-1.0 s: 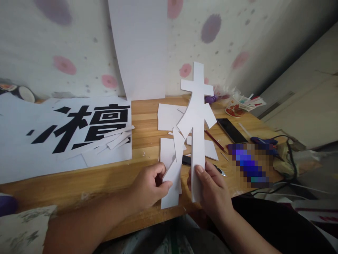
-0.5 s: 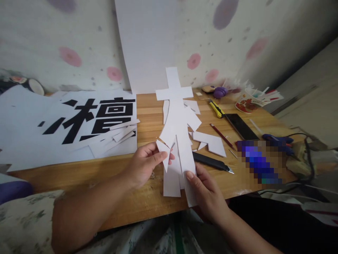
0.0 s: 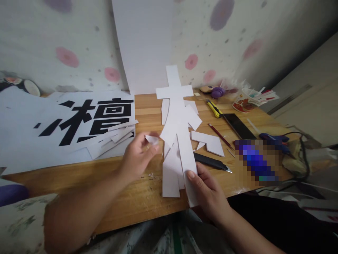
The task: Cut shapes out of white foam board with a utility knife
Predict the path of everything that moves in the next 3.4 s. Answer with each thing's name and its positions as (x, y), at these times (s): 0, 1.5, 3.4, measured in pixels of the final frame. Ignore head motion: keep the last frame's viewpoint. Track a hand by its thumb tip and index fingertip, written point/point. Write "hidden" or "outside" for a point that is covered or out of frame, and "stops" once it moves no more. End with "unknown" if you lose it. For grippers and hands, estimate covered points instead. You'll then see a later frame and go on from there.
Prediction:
white foam character cutout: (177, 120) (165, 144) (157, 150)
left hand: (162, 146)/(158, 137) (162, 146)/(165, 155) (158, 153)/(152, 154)
right hand: (188, 170)/(180, 169) (187, 193)/(178, 195) (217, 118)/(216, 125)

